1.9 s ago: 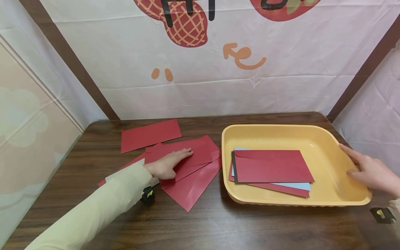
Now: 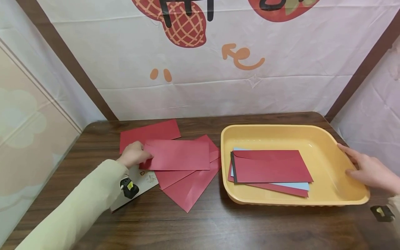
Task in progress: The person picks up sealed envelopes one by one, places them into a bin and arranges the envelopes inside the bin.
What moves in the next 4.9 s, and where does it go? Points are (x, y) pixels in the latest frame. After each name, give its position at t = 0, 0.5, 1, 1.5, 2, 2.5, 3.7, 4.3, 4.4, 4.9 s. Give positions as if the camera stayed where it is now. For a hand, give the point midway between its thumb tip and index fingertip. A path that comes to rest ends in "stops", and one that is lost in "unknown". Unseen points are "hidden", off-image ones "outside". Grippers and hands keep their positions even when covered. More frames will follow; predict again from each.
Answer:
red envelope: (176, 155) (171, 150) (174, 144) (202, 143) (237, 149) (265, 158) (270, 164) stops
left hand: (140, 157) (132, 143) (133, 138) (158, 139) (196, 143) (226, 148) (228, 155) (228, 156) (228, 155) (224, 156)

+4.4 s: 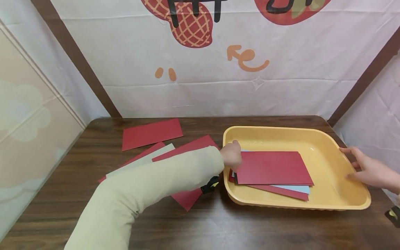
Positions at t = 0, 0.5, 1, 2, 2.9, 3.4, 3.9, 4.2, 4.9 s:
red envelope: (188, 148) (188, 148) (188, 148) (192, 155) (186, 155) (182, 153) (176, 152) stops
grey envelope with gold sticker: (138, 165) (138, 165) (138, 165) (138, 165) (138, 165) (138, 165) (151, 175) (154, 197) (154, 197)
left hand: (230, 155) (227, 156) (182, 161) (170, 169) (170, 170) (173, 171) (180, 175) (175, 168) (173, 163)

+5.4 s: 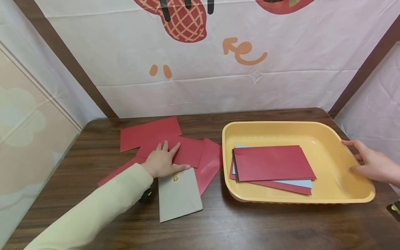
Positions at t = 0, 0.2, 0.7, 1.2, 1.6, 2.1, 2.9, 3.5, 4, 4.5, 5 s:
red envelope: (171, 151) (170, 151) (171, 152) (172, 152) (172, 152) (172, 153) (173, 154) (176, 151) (177, 137) (203, 136) (231, 141)
left hand: (175, 154) (175, 153) (174, 155) (163, 152) (141, 156) (145, 156) (139, 153) (136, 152) (136, 139) (158, 137) (188, 138)

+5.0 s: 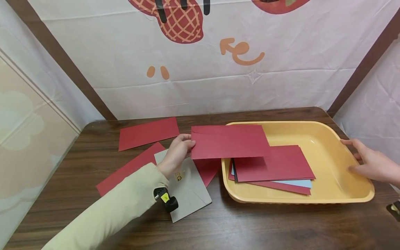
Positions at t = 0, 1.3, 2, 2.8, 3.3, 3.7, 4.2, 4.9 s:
red envelope: (229, 142) (268, 153) (271, 159) (272, 164) stops
left hand: (186, 139) (231, 148) (227, 146) (231, 153) (234, 154) (228, 166) (201, 176) (177, 191)

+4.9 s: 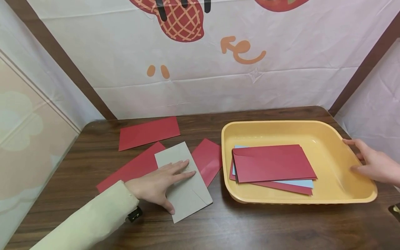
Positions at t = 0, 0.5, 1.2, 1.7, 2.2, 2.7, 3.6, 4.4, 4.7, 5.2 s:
grey envelope with gold sticker: (184, 185) (181, 180) (180, 175) (181, 173) (182, 174) (181, 174) (180, 174) (177, 171) (177, 166) (176, 155)
left hand: (177, 192) (180, 188) (187, 178) (189, 175) (170, 165) (142, 165) (142, 170) (136, 165) (134, 157) (132, 149)

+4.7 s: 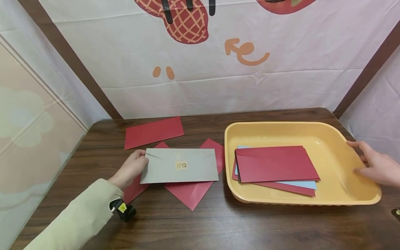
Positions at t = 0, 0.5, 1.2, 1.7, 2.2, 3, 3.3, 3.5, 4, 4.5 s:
grey envelope with gold sticker: (181, 165) (180, 154) (211, 154) (240, 154) (266, 157) (271, 159) (272, 160) (273, 161) (276, 164) (275, 164)
left hand: (139, 156) (137, 148) (166, 146) (195, 145) (222, 147) (227, 148) (228, 145) (230, 147) (231, 149) (232, 155)

